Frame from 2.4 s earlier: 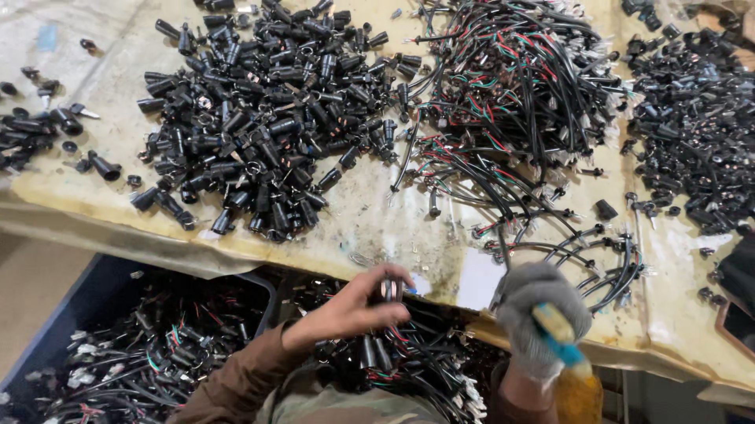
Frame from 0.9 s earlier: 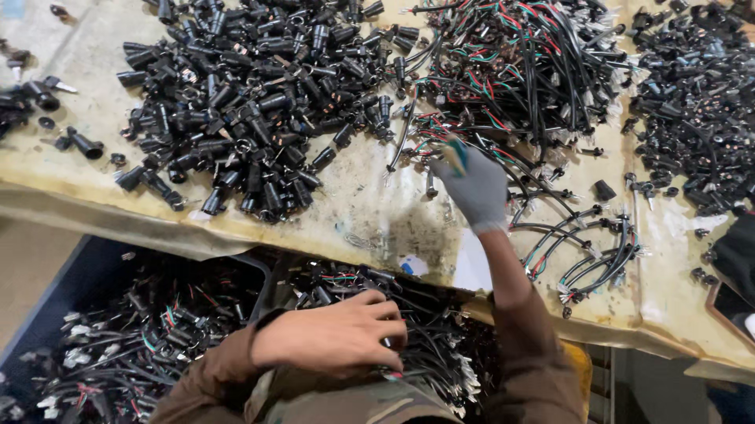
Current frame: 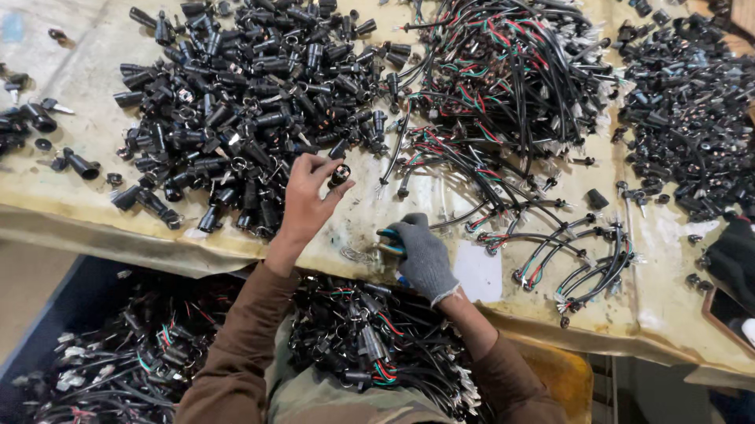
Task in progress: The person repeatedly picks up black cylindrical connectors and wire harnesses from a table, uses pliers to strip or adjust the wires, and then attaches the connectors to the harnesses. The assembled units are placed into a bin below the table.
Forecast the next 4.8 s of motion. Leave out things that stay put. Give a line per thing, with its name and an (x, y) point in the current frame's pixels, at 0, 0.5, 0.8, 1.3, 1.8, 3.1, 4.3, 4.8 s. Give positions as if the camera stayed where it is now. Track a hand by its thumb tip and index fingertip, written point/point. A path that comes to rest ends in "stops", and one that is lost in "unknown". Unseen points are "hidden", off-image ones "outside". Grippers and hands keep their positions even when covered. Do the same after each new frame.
pliers with blue and yellow handles: (390, 241) (406, 245) (469, 301) (432, 308) (434, 310) (565, 210) (453, 263) (414, 303)
black cylindrical connector: (339, 175) (377, 265) (377, 274) (395, 305) (393, 306) hidden hidden hidden
black wire harness: (458, 219) (460, 221) (451, 240) (443, 264) (445, 272) hidden hidden hidden
black cylindrical connector: hidden hidden hidden hidden hidden hidden (369, 266) (380, 315)
left hand: (349, 188)/(337, 168) (389, 286)/(386, 269) (385, 261)/(391, 268) (405, 336)/(403, 314) (406, 325)/(402, 306) (377, 313)/(405, 285) (377, 249)/(389, 254) (391, 329)/(388, 311)
right hand: (392, 254)/(394, 229) (395, 249)/(408, 240) (424, 286)/(442, 277) (400, 310)/(406, 293) (408, 302)/(418, 294) (540, 205)/(538, 207) (428, 255)/(439, 250) (388, 314)/(393, 295)

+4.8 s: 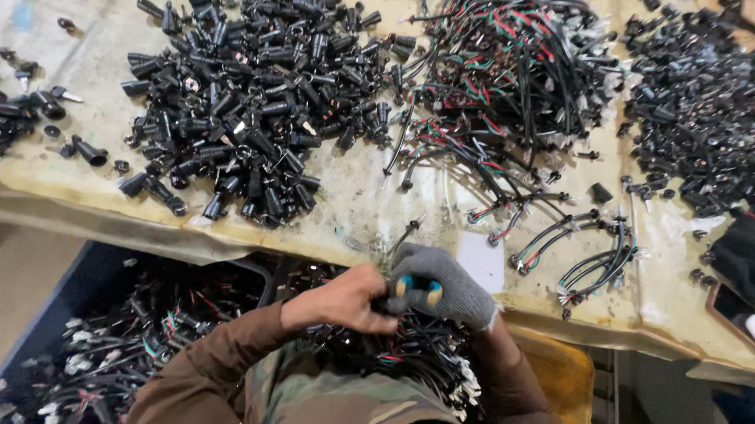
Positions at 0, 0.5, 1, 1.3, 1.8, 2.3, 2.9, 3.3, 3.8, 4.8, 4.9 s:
pliers with blue and yellow handles: (416, 292) (517, 314) (530, 271) (485, 164) (408, 236) (408, 234) (466, 274) (414, 272) (397, 294) (405, 285) (396, 292)
black cylindrical connector: (382, 304) (416, 343) (394, 326) hidden hidden hidden hidden hidden hidden hidden hidden
black wire harness: (398, 244) (430, 279) (430, 300) hidden hidden hidden hidden hidden hidden hidden hidden
black cylindrical connector: hidden hidden hidden hidden (299, 158) (359, 205) (358, 255) (372, 256) (370, 257) (361, 265) (361, 262)
black wire harness: hidden hidden hidden hidden (467, 220) (468, 217) (469, 226) (422, 236) (432, 243) (417, 244) (419, 241)
left hand: (393, 318)/(390, 300) (423, 355)/(412, 332) (401, 345)/(411, 328) (370, 387)/(412, 360) (312, 181)/(314, 181) (346, 189)/(372, 184) (358, 239)/(367, 248) (367, 246)/(377, 250) (364, 243)/(378, 251) (359, 252)/(366, 260) (359, 248)/(368, 253)
right hand: (390, 302)/(395, 284) (526, 340)/(491, 331) (519, 251)/(487, 272) (484, 163)/(495, 158) (411, 248)/(413, 221) (416, 241)/(415, 227) (430, 259)/(443, 258) (386, 267)/(396, 266) (391, 275)/(394, 266) (385, 282)/(388, 280) (390, 280)/(390, 277)

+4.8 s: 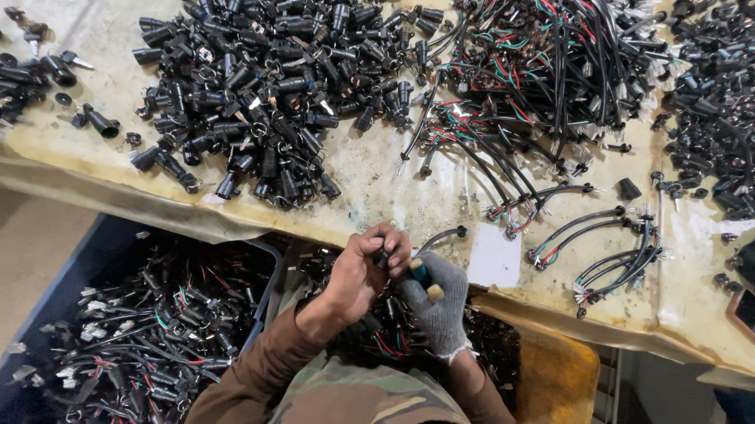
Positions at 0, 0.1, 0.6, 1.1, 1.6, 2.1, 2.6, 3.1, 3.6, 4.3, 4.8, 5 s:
pliers with blue and yellow handles: (423, 278) (415, 286) (515, 302) (443, 282) (524, 355) (465, 158) (484, 115) (484, 161) (478, 187) (528, 249) (543, 231) (516, 216)
black cylindrical connector: (380, 256) (380, 253) (402, 271) (402, 284) (418, 330) (414, 324) (408, 317) (399, 336) (394, 347) hidden hidden hidden
black wire harness: (439, 237) (442, 235) (473, 233) (417, 231) (448, 264) (446, 271) (444, 265) (448, 299) (449, 315) (457, 347) hidden hidden
bunch of black wire harnesses: hidden hidden hidden hidden (501, 142) (501, 142) (505, 121) (501, 168) (506, 195) stops
left hand: (379, 242)/(386, 251) (379, 239)/(388, 244) (415, 292)/(424, 273) (412, 299)/(413, 278) (434, 346)/(426, 326) (429, 333)/(430, 317) (426, 325)/(425, 307) (411, 353)/(422, 330) (404, 361)/(418, 343) (401, 395)/(421, 348) (390, 390)/(394, 365) (395, 372)/(406, 361)
right hand: (403, 274)/(407, 272) (408, 273)/(409, 269) (454, 286)/(465, 273) (417, 276)/(427, 271) (498, 362)/(478, 360) (473, 159)/(481, 148) (494, 131)/(502, 119) (481, 177)/(497, 162) (485, 203)/(495, 185) (522, 248)/(531, 241) (516, 231)/(532, 227) (495, 219)/(518, 218)

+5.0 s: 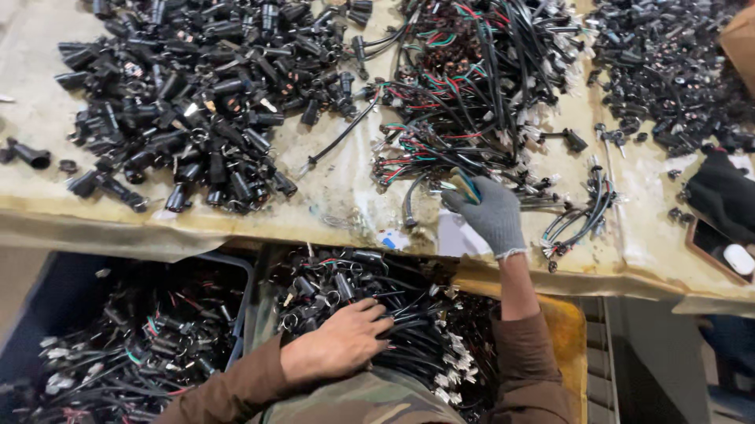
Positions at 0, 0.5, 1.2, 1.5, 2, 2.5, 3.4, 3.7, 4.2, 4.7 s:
pliers with blue and yellow handles: (465, 187) (542, 146) (364, 201) (357, 211) (409, 209) (419, 265) (386, 248) (383, 260) (435, 263) (444, 253)
black cylindrical connector: hidden hidden (282, 182) (339, 230) (343, 257) (342, 256) (353, 255) (354, 258) (358, 258) (360, 263)
black wire harness: hidden hidden hidden hidden (454, 173) (430, 204) hidden hidden hidden hidden
left hand: (373, 361)/(383, 349) (325, 288)/(337, 266) (301, 186)/(282, 167) (359, 245)/(341, 214) (341, 251)/(354, 253) (342, 251)/(353, 253) (343, 264)/(359, 231) (352, 264)/(362, 234) (361, 268)/(363, 240) (373, 278)/(368, 247)
right hand: (445, 194)/(467, 190) (503, 144)/(517, 143) (353, 210)/(363, 199) (353, 229)/(357, 196) (393, 214)/(400, 202) (392, 261)/(403, 251) (364, 252)/(369, 235) (367, 264)/(371, 243) (400, 265)/(407, 250) (412, 264)/(423, 253)

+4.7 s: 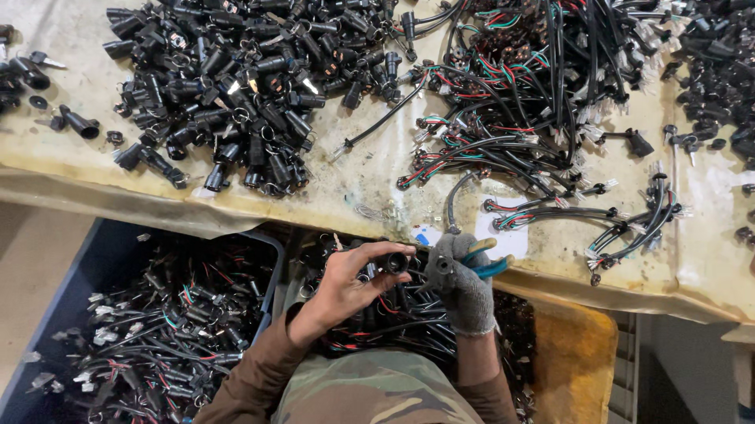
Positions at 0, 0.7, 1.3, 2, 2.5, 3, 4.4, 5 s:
pliers with blue and yellow handles: (481, 259) (473, 264) (448, 286) (422, 289) (395, 182) (439, 241) (426, 269) (521, 278)
black cylindrical connector: (393, 263) (391, 273) (403, 272) (384, 286) (341, 217) (366, 254) (381, 273) (418, 338)
black wire harness: hidden hidden hidden hidden hidden (461, 185) (398, 204) (431, 250)
left hand: (404, 278)/(403, 247) (404, 288)/(401, 248) (401, 289)/(415, 253) (380, 303)/(393, 265) (345, 229)/(336, 208) (362, 239)/(376, 248) (393, 291)/(387, 266) (429, 347)/(422, 330)
right hand: (446, 267)/(459, 256) (438, 272)/(447, 258) (419, 283)/(425, 267) (400, 294)/(400, 277) (399, 189)/(402, 172) (413, 230)/(424, 221) (392, 265)/(403, 248) (520, 290)/(491, 306)

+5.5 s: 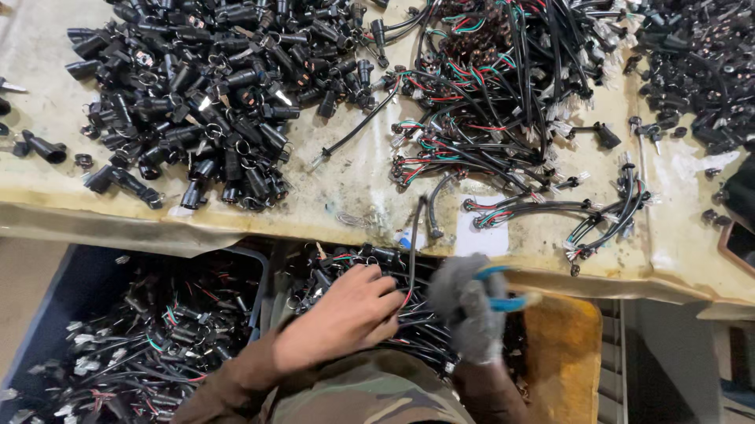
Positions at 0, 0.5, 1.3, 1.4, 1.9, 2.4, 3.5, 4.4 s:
pliers with blue and yellow handles: (501, 290) (527, 197) (392, 205) (388, 200) (391, 209) (459, 236) (512, 360) (594, 221)
black cylindrical connector: hidden hidden (333, 182) (342, 177) (355, 163) (363, 254) (403, 344) hidden
black wire harness: hidden hidden (469, 208) (469, 208) (469, 208) (494, 208) (426, 265) hidden
left hand: (391, 332)/(394, 314) (334, 267)/(343, 239) (308, 203)/(328, 169) (326, 200)/(341, 178) (363, 176)/(359, 154) (385, 270)/(383, 252) (424, 360)/(424, 334) (308, 208)/(323, 180)
right hand: (472, 286)/(463, 291) (510, 199)/(515, 192) (382, 207)/(397, 200) (390, 216)/(399, 190) (397, 221)/(397, 197) (423, 228)/(432, 221) (468, 381)/(461, 369) (555, 188)/(556, 192)

